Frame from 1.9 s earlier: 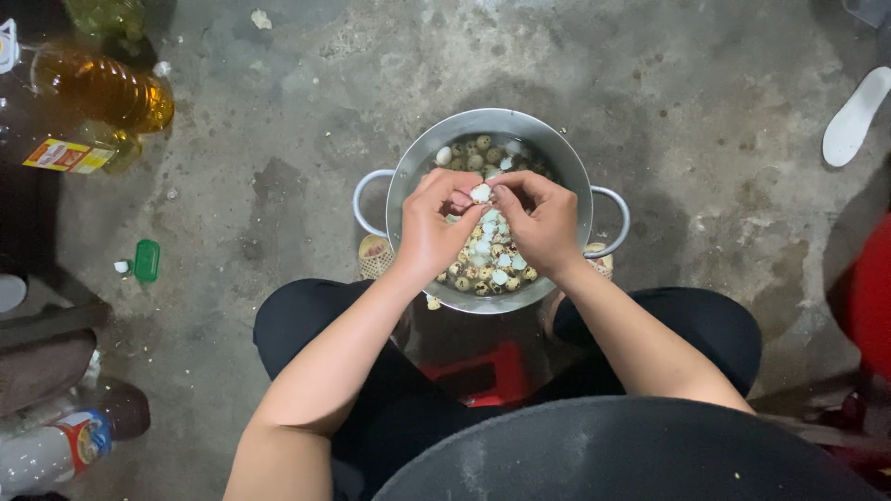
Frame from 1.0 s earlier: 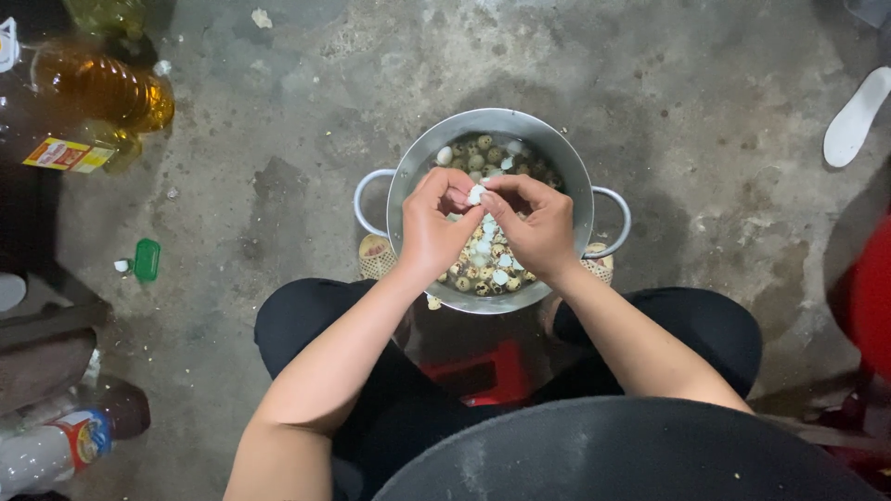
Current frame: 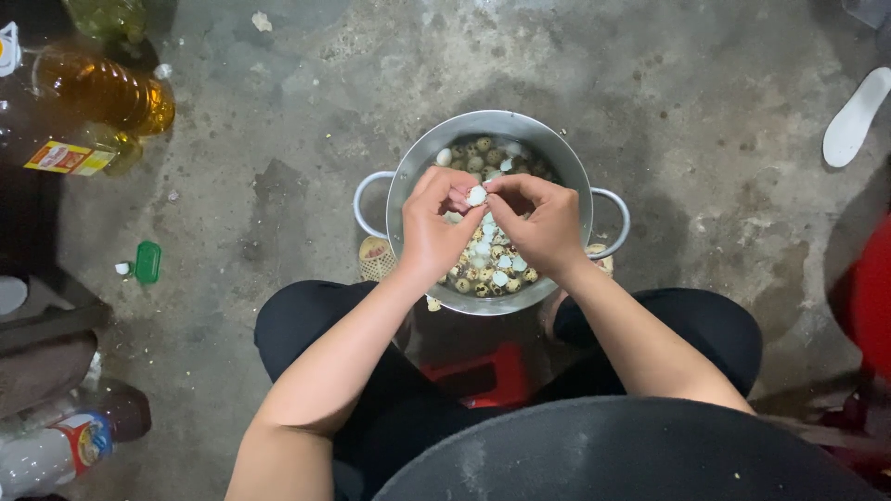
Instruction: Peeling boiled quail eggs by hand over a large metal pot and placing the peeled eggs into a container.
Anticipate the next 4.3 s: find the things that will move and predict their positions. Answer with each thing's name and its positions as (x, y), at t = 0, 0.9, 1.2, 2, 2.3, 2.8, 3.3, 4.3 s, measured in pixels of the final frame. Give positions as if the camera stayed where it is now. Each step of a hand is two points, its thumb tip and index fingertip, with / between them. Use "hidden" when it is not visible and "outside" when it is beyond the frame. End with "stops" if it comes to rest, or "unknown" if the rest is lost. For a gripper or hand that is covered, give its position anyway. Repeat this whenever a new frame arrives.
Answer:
left hand: (484, 200)/(472, 185) (484, 201)/(480, 195) (487, 201)/(483, 192) (490, 206)/(484, 185) (486, 205)/(480, 181) (490, 205)/(490, 177) stops
right hand: (488, 196)/(485, 191) (492, 198)/(489, 195) (502, 195)/(496, 194) (502, 179)/(494, 184) (488, 185)/(486, 187) (509, 171)/(500, 184) (503, 180)/(495, 194) (503, 183)/(499, 188)

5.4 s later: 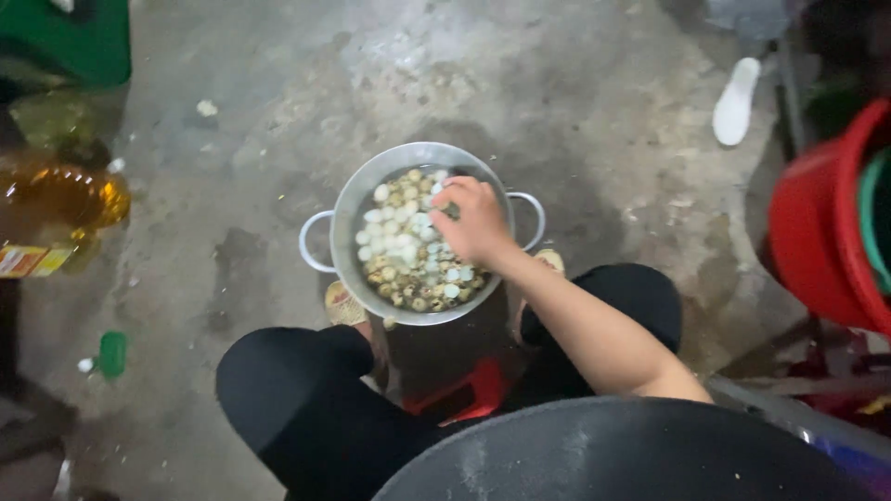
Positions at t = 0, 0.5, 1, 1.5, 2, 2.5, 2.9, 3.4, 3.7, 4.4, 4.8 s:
right hand: (434, 214)/(437, 207) (343, 237)/(344, 229) (364, 229)/(368, 231) (452, 231)/(454, 225) (454, 239)/(452, 231) (443, 256)/(442, 252) (430, 304)/(436, 297) (466, 224)/(461, 215) (454, 226)/(450, 232) (453, 226)/(454, 223) (457, 223)/(451, 223)

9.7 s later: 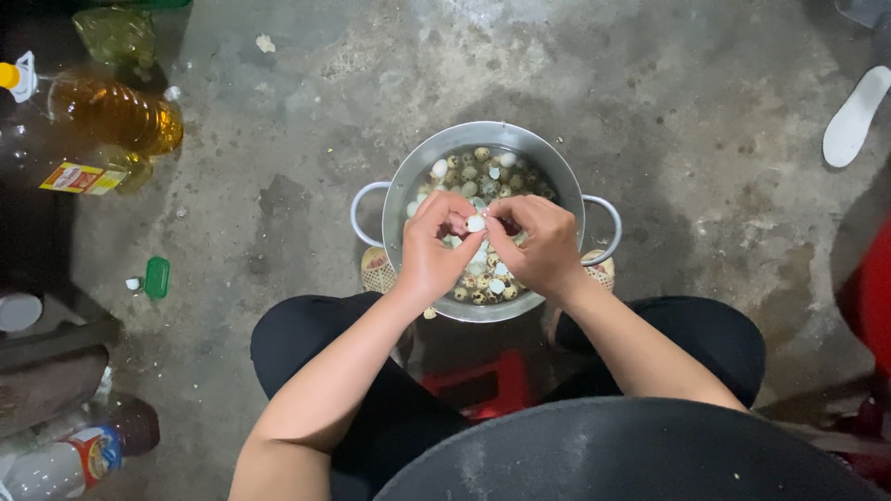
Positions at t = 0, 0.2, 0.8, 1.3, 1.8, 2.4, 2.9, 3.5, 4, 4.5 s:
left hand: (485, 227)/(471, 215) (486, 229)/(473, 214) (483, 232)/(477, 212) (483, 225)/(475, 203) (487, 227)/(480, 203) (485, 226)/(480, 191) (485, 225)/(474, 189) (482, 229)/(480, 215) (470, 217)/(470, 193) (425, 256)/(426, 252)
right hand: (489, 214)/(490, 221) (492, 213)/(493, 219) (506, 208)/(506, 210) (485, 218)/(486, 209) (497, 207)/(492, 209) (488, 211)/(484, 209) (484, 210)/(484, 206) (516, 189)/(508, 187) (520, 191)/(511, 184) (506, 234)/(513, 220)

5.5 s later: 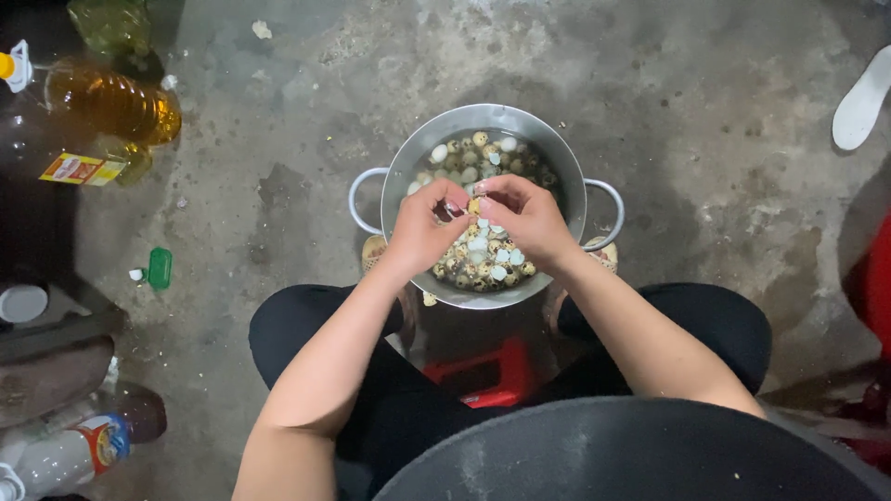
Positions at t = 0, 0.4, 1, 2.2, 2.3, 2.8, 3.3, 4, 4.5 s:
left hand: (471, 217)/(464, 201) (449, 206)/(446, 196) (479, 223)/(478, 195) (483, 213)/(483, 188) (479, 213)/(479, 187) (483, 214)/(480, 190) stops
right hand: (481, 203)/(481, 188) (454, 287)/(451, 282) (478, 210)/(473, 206) (505, 191)/(501, 194) (495, 195)/(493, 194) (504, 186)/(497, 189) (489, 198)/(486, 196) (507, 182)/(499, 197) (497, 191)/(491, 191)

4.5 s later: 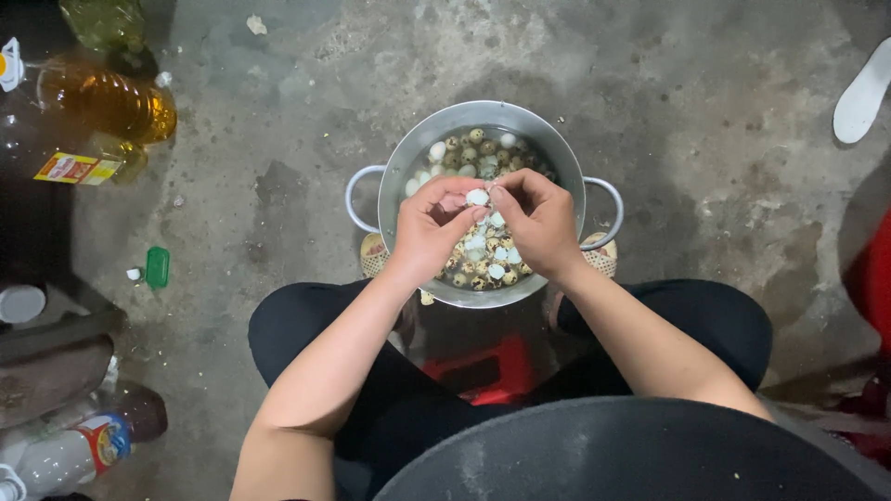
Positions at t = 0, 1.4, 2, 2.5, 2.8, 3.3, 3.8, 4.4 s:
left hand: (485, 209)/(481, 184) (479, 209)/(478, 175) (480, 209)/(483, 177) (486, 209)/(478, 175) (486, 209)/(478, 177) (479, 207)/(473, 179) (483, 207)/(476, 194) (476, 206)/(474, 202)

